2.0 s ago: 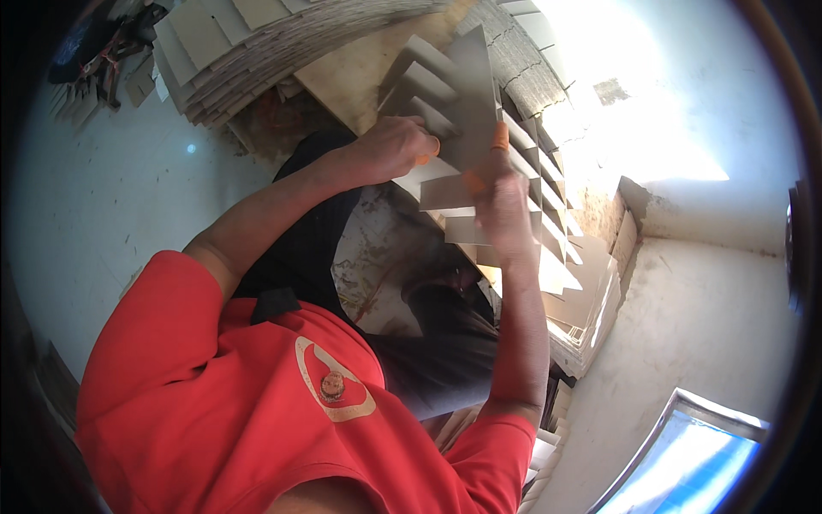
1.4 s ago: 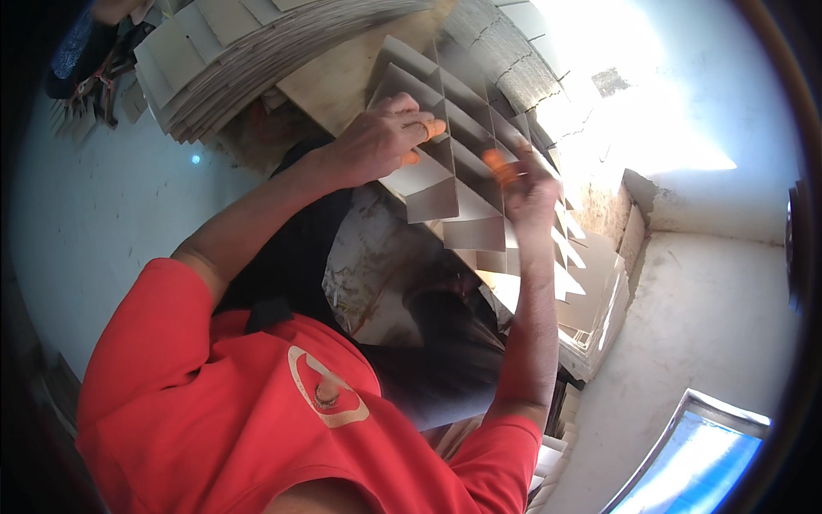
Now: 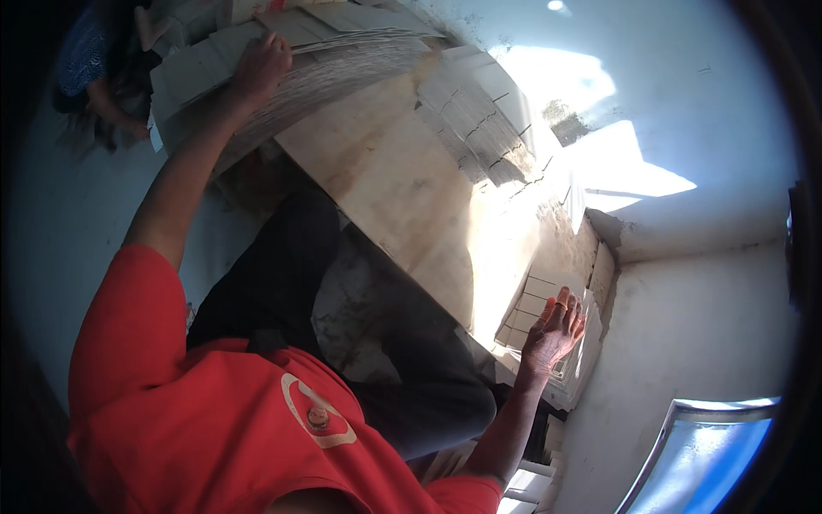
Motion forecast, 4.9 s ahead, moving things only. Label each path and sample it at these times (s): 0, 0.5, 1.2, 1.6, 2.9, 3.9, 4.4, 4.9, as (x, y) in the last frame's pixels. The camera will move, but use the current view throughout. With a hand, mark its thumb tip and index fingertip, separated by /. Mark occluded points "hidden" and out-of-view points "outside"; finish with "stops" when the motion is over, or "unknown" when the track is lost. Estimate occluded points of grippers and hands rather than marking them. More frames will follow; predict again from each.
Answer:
cardboard divider grid: (289, 45) (300, 40) (315, 44) stops
short slotted cardboard sheet: (546, 321) (546, 321) (584, 301) (620, 279) (599, 256) (586, 244) stops
long slotted cardboard strip: hidden hidden hidden (528, 131) (503, 145) (469, 213) (476, 227) (479, 227)
long slotted cardboard strip: hidden hidden hidden hidden hidden hidden (526, 133) (507, 131)
left hand: (274, 60)/(280, 46) (277, 63)/(279, 42) (406, 133)/(412, 116) (527, 173)/(544, 152) (524, 194)/(530, 191) (530, 245)/(542, 221) (544, 181)/(546, 177) (537, 188)/(540, 183)
right hand: (552, 302)/(563, 293) (554, 337)/(572, 338) (595, 335)/(597, 341) (593, 315)/(597, 312) (573, 280)/(569, 283) (559, 263)/(553, 268) stops

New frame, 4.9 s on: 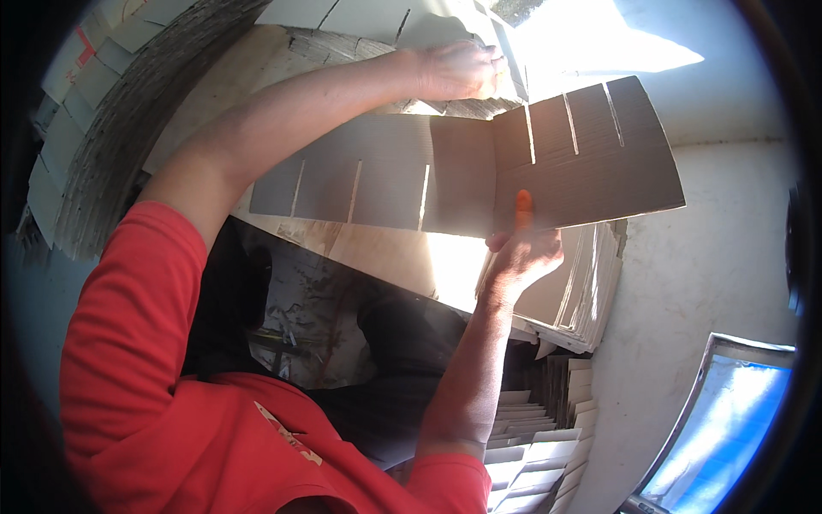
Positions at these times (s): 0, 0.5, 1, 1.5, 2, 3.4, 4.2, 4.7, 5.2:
short slotted cardboard sheet: (570, 161) (561, 155) (546, 156) (539, 157) (541, 161) (532, 167) (541, 161) (505, 161) (488, 220)
long slotted cardboard strip: (389, 170) (381, 188) (364, 222) (375, 225) (381, 228) (382, 233) (374, 237) (338, 247) (361, 209)
long slotted cardboard strip: (398, 19) (381, 52) (357, 113) (372, 168) (380, 177) (381, 228) hidden hidden (412, 176)
long slotted cardboard strip: hidden hidden hidden (409, 7) (400, 30) (385, 171) (373, 202) (332, 234) (326, 199)
long slotted cardboard strip: hidden hidden hidden hidden hidden (417, 21) (365, 81) (192, 158) (284, 110)
left hand: (474, 82)/(475, 74) (448, 130)/(452, 125) (430, 170)/(419, 173) (491, 90)/(497, 55) (481, 105)/(471, 98) (466, 52)/(465, 46) (468, 140)/(477, 125) (441, 162)/(446, 152) (402, 157)/(415, 100)
right hand: (526, 194)/(525, 199) (525, 192)/(524, 194) (533, 195)/(529, 200) (531, 185)/(518, 202) (529, 190)/(522, 196) (528, 192)/(524, 196) (516, 211)/(566, 186) (504, 182)/(555, 138) (481, 139)/(490, 117)

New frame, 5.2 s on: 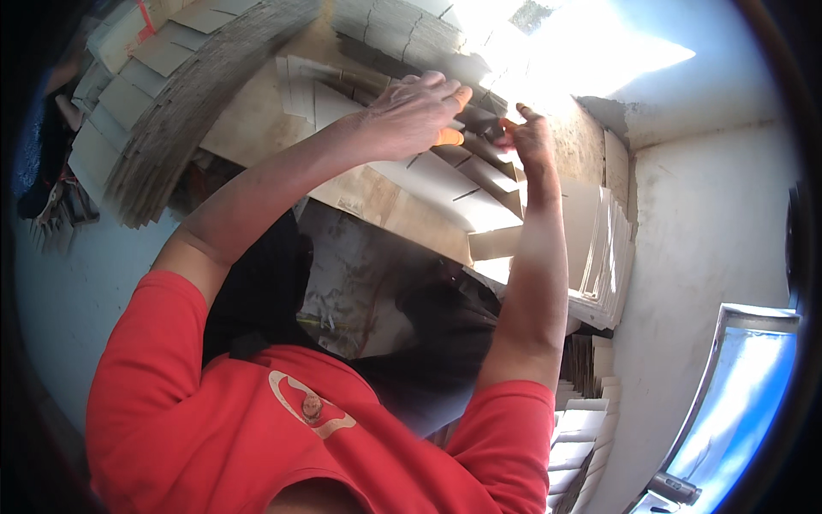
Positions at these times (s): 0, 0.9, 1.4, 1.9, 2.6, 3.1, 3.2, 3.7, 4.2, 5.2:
short slotted cardboard sheet: (516, 186) (487, 240) stops
long slotted cardboard strip: (417, 173) (432, 176) (419, 178) (396, 186) (378, 182) stops
long slotted cardboard strip: (450, 157) (433, 149) (433, 149) (433, 149) (399, 155) (386, 150) stops
long slotted cardboard strip: (404, 156) (397, 117) stops
long slotted cardboard strip: (392, 77) (470, 123) (470, 123) (470, 123) (470, 123) (395, 96) (403, 95) (401, 92) (415, 98) (350, 77)
short slotted cardboard sheet: (572, 238) (559, 226) (623, 196) (527, 158) (501, 153) (480, 151) (485, 151) (462, 149) (460, 160) (426, 229)
short slotted cardboard sheet: hidden hidden hidden hidden hidden hidden hidden (563, 236) (563, 236) (580, 213)
left hand: (449, 132)/(457, 89) (429, 158)/(449, 115) (404, 159)/(410, 147) (407, 178)/(410, 168) (394, 132)/(392, 133) (400, 84)/(397, 77) (396, 82)/(397, 74) (400, 82)/(396, 74) (399, 83)/(397, 76) (371, 119)/(382, 89)
right hand: (504, 125)/(509, 108) (574, 254)/(588, 252) (634, 232)/(647, 225) (577, 200)/(597, 169) (556, 190)/(577, 158) (533, 194)/(553, 149) (531, 193)/(551, 144) (487, 204)/(498, 150) (459, 214)/(469, 163) (594, 254)/(606, 257)

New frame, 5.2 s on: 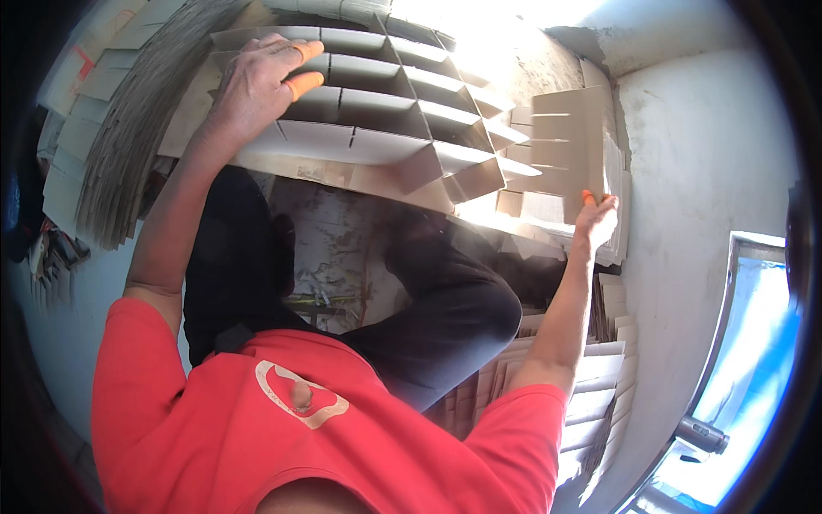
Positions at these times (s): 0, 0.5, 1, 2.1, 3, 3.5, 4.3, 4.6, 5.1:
long slotted cardboard strip: (379, 146) (351, 147) (330, 150) (326, 149) (373, 143) (373, 143) (322, 137) (291, 143) (276, 146)
short slotted cardboard sheet: (568, 148) (419, 48) (341, 59) (328, 66) (349, 159) stops
short slotted cardboard sheet: hidden hidden hidden hidden (547, 167) (567, 155) (418, 20) (322, 30) (312, 40)
left hand: (309, 78)/(315, 46) (324, 140)/(329, 123) (326, 134)/(328, 131) (327, 130)/(328, 129) (299, 130)/(310, 90) (283, 128)/(289, 92) (257, 123)/(261, 108) (265, 124)/(265, 115) (266, 125)/(265, 117)
right hand: (589, 191)/(604, 194) (521, 106)/(559, 56) (440, 92)/(455, 31) (372, 101)/(367, 36) (556, 196)/(584, 196) (582, 183)/(593, 198) (473, 56)/(506, 3) (350, 44)/outside (323, 26)/outside

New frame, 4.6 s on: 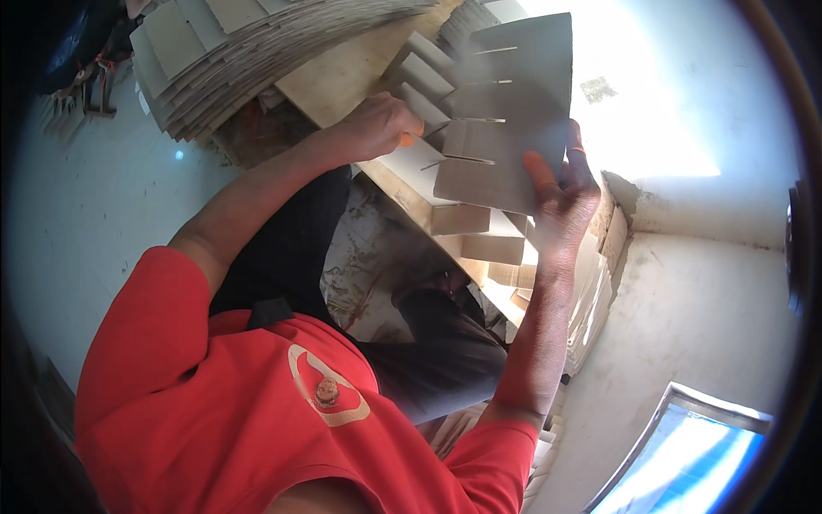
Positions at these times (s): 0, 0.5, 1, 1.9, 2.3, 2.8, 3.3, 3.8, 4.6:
long slotted cardboard strip: (421, 173) (412, 169) (409, 160) (459, 150) outside outside outside stops
short slotted cardboard sheet: (507, 116) (492, 114) (467, 111) hidden hidden hidden hidden hidden hidden
short slotted cardboard sheet: hidden hidden hidden (566, 264) (566, 264) (566, 264) (568, 275) (649, 252) (630, 222)
long slotted cardboard strip: hidden hidden hidden hidden hidden hidden (568, 82) (554, 84) (524, 82)
left hand: (406, 142)/(410, 135) (406, 143)/(409, 136) (411, 140)/(416, 134) (461, 124)/(484, 115) (410, 53)/(431, 32) outside (514, 92)/(523, 76) (558, 117)/(559, 109) (549, 135)/(555, 134)
right hand: (536, 157)/(568, 127) (530, 131)/(539, 109) (468, 145)/(486, 108) (496, 203)/(504, 194) (584, 209)/(609, 190) (562, 293)/(582, 295) (562, 297)/(578, 305) (610, 306)/(614, 301) (582, 248)/(579, 243)

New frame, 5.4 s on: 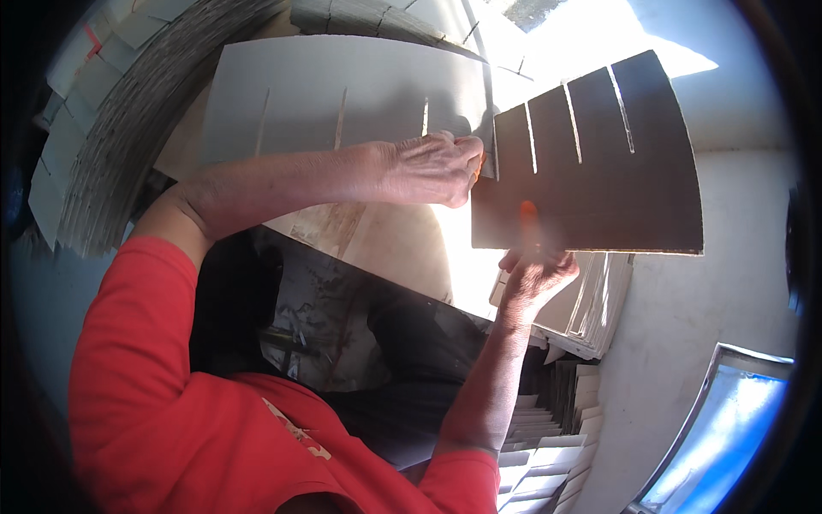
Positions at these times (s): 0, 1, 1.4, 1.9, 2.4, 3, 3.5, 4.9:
short slotted cardboard sheet: (591, 167) (573, 152) (571, 154) (577, 162) (562, 155) (542, 150) (544, 155) (535, 161)
long slotted cardboard strip: (360, 109) (379, 170) (381, 171) (384, 178) (386, 197) (388, 221) (388, 223) (394, 228)
long slotted cardboard strip: hidden (423, 5) (417, 13) (388, 39) (371, 112) (386, 169) (387, 180) (391, 223)
long slotted cardboard strip: hidden hidden hidden hidden hidden (425, 14) (400, 41) (393, 167)
left hand: (438, 167)/(461, 156) (467, 50)/(477, 33) (472, 61)/(475, 53) (462, 104)/(477, 93) (441, 180)/(443, 174) (475, 65)/(482, 52) (458, 112)/(459, 109) (491, 70)/(490, 65)
right hand: (534, 232)/(526, 221) (516, 199)/(502, 208) (514, 196)/(501, 213) (524, 204)/(511, 211) (535, 197)/(526, 205) (521, 192)/(509, 214) (522, 193)/(511, 210) (527, 229)/(522, 210)

